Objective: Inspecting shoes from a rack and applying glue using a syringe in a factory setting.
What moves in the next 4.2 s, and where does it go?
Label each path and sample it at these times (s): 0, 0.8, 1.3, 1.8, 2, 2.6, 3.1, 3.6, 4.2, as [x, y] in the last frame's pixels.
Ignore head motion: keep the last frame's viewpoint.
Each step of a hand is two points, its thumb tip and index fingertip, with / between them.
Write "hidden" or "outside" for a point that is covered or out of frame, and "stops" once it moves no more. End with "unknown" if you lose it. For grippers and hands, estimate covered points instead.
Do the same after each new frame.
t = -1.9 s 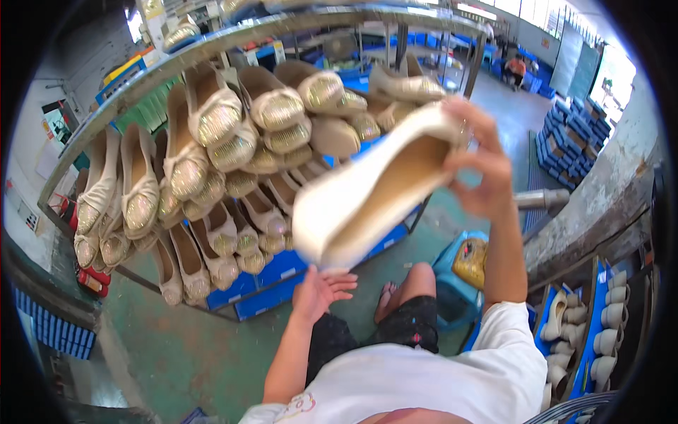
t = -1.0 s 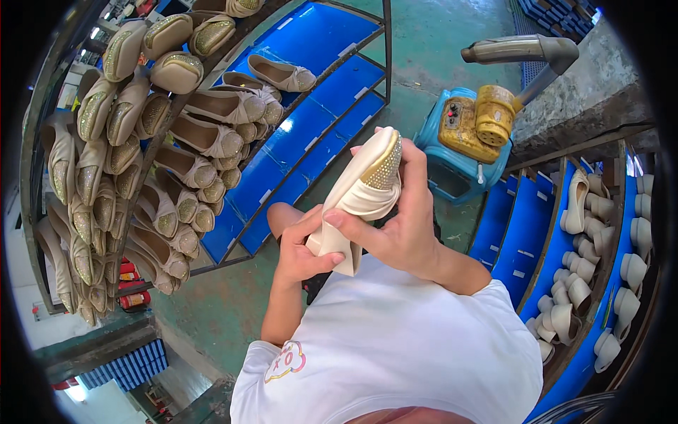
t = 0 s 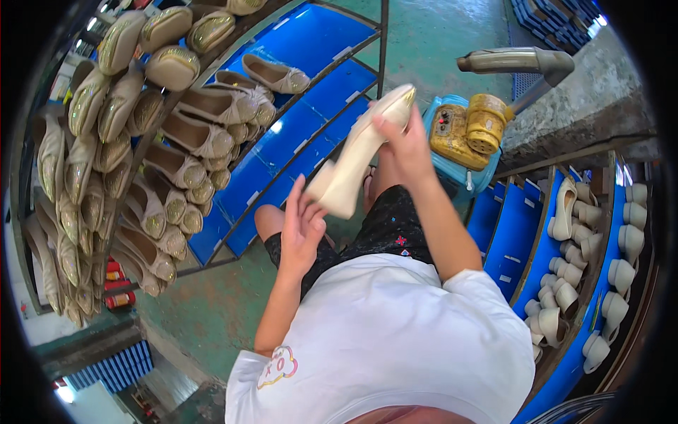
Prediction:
cream shoe with rhinestone toe: [362, 151] [316, 228] [320, 228] [328, 223] [332, 231] [326, 244] [316, 246] [313, 247] [326, 238]
left hand: [321, 219]/[302, 179] [265, 233]/[289, 219] [269, 231]/[295, 217] [278, 228]/[303, 215] [295, 228]/[307, 203] [335, 265]/[305, 228] [310, 259]/[284, 230] [299, 254]/[281, 235] [316, 257]/[298, 211]
right hand: [377, 117]/[385, 101] [345, 216]/[357, 189] [332, 236]/[341, 190] [319, 240]/[319, 183] [314, 241]/[315, 197] [324, 239]/[325, 215] [341, 234]/[315, 212] [332, 234]/[311, 219] [346, 232]/[327, 210]

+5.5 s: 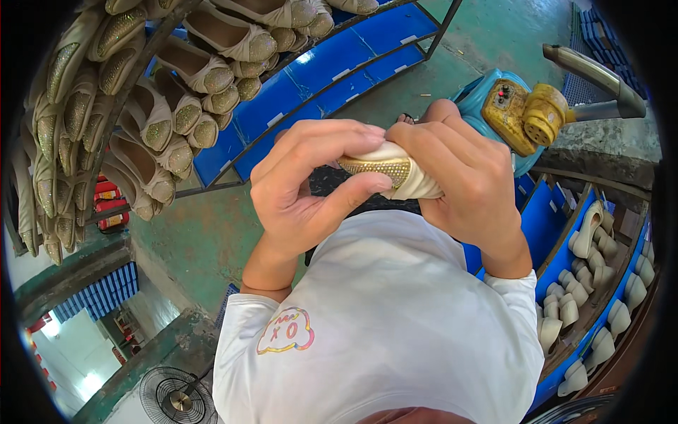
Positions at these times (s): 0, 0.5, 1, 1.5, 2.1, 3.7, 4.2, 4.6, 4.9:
cream shoe with rhinestone toe: [394, 173] [372, 194] [340, 181] [538, 238] hidden hidden [638, 313] stops
cream shoe with rhinestone toe: hidden hidden hidden hidden hidden hidden [392, 129] [440, 146] [468, 83]
left hand: [384, 178]/[367, 142] [342, 237]/[336, 162] [239, 152]/[279, 109] [394, 101]/[411, 93] [378, 134]/[385, 136] [324, 152]/[329, 146] [370, 184]/[366, 126] [391, 188]/[400, 146] [369, 152]/[369, 123]
right hand: [416, 164]/[399, 136] [385, 194]/[364, 161] [375, 275]/[382, 167] [508, 311]/[551, 298] unknown

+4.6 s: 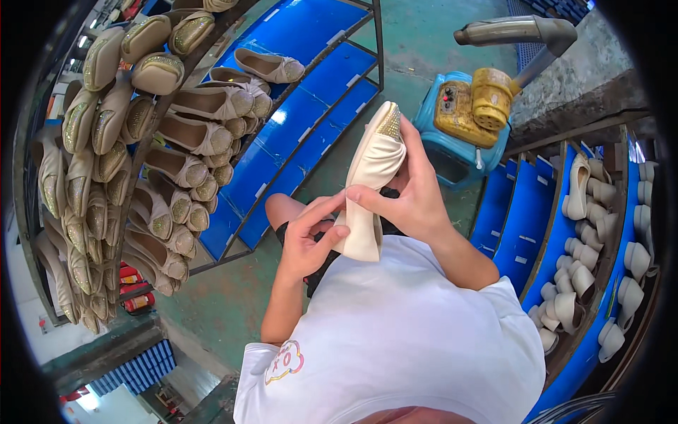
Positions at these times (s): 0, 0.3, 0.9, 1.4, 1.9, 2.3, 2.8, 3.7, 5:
cream shoe with rhinestone toe: [371, 182] [397, 108] [390, 110] [315, 204] [326, 213] [328, 223] [308, 232] [357, 180] [319, 243]
left hand: [347, 229]/[343, 193] [322, 206]/[318, 180] [319, 216]/[317, 192] [249, 231]/[262, 207] [255, 231]/[277, 208] [307, 246]/[278, 202] [311, 238]/[283, 216] [310, 209]/[294, 183] [308, 244]/[290, 230]
right hand: [354, 191]/[388, 114] [406, 81]/[411, 68] [408, 83]/[413, 67] [356, 195]/[356, 157] [327, 242]/[324, 159] [326, 231]/[311, 198] [323, 231]/[305, 202] [373, 180]/[356, 151] [343, 235]/[310, 215]

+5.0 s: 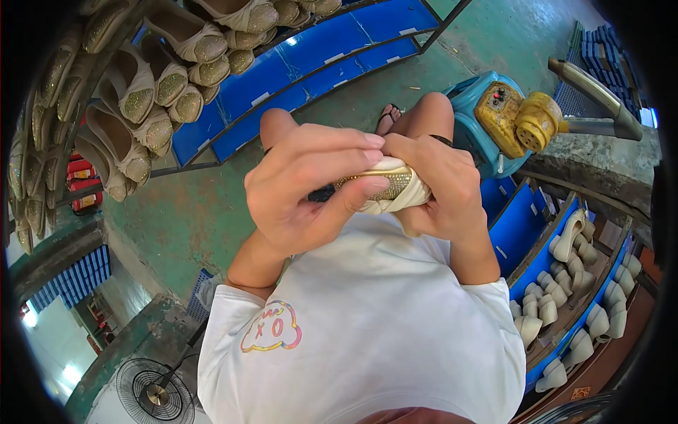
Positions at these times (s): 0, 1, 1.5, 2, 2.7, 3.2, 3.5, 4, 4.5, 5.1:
cream shoe with rhinestone toe: [383, 185] [357, 188] [364, 204] [333, 168] [590, 365] hidden hidden hidden hidden [577, 373]
cream shoe with rhinestone toe: hidden hidden hidden hidden hidden hidden hidden hidden [333, 166] [433, 141]
left hand: [375, 183]/[364, 156] [353, 204]/[331, 163] [327, 239]/[348, 154] [231, 90]/[266, 72] [375, 115]/[391, 117] [348, 125]/[363, 122] [296, 139]/[310, 130] [288, 147]/[301, 137] [251, 179]/[326, 122] [366, 197]/[373, 136]
right hand: [399, 184]/[383, 146] [387, 180]/[367, 146] [376, 202]/[360, 165] [391, 275]/[392, 230] [593, 359]/[593, 377] unknown

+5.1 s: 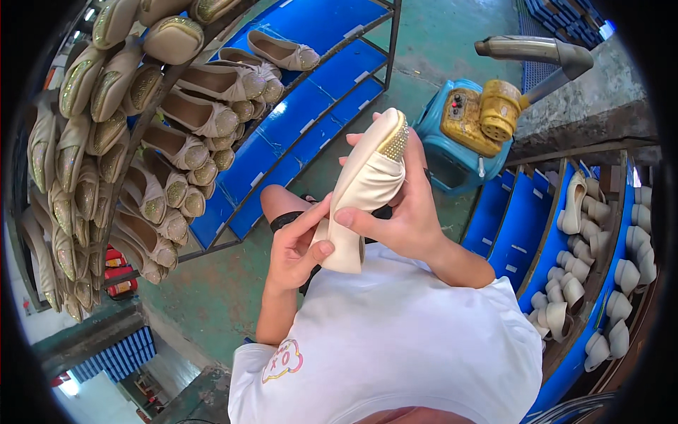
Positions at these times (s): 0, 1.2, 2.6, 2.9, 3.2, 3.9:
cream shoe with rhinestone toe: [366, 189] [339, 205] [316, 226] [525, 251] hidden [641, 303]
left hand: [332, 248]/[328, 197] [321, 243]/[300, 184] [219, 180]/[237, 150] [328, 173]/[350, 143] [360, 208]/[377, 183] [319, 217]/[326, 196]
right hand: [340, 220]/[382, 117] [373, 190]/[356, 164] [377, 307]/[363, 272] [492, 331]/[537, 306] unknown

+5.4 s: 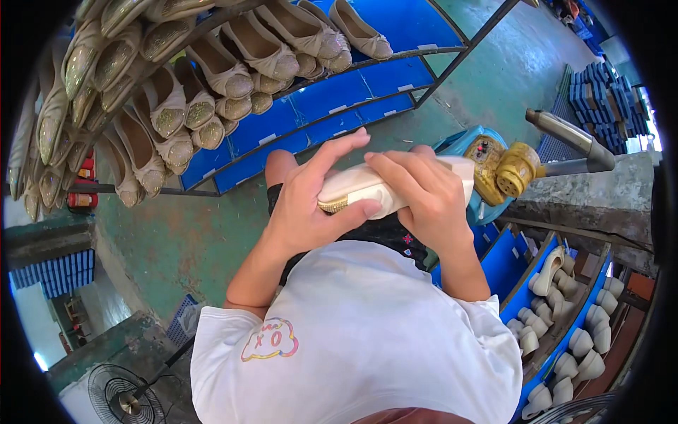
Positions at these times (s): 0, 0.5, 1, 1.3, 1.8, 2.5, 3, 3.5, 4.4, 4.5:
cream shoe with rhinestone toe: [387, 185] [451, 162] [479, 164] [486, 169] [489, 122] [429, 184] [373, 195] [386, 198] [356, 168] [356, 168]
left hand: [374, 209]/[364, 144] [416, 210]/[395, 148] [413, 230]/[413, 168] [408, 231]/[393, 149] [342, 188]/[345, 164] [413, 213]/[403, 167] [389, 225]/[378, 190] [392, 226]/[380, 200] [395, 197]/[384, 151] [391, 199]/[390, 156]
right hand: [394, 184]/[377, 158] [398, 198]/[397, 170] [392, 203]/[419, 175] [409, 187]/[439, 159] [498, 124]/[516, 115] [381, 198]/[403, 167] [356, 216]/[379, 180] [357, 221]/[381, 183] [477, 203]/[493, 197] [474, 206]/[486, 202]

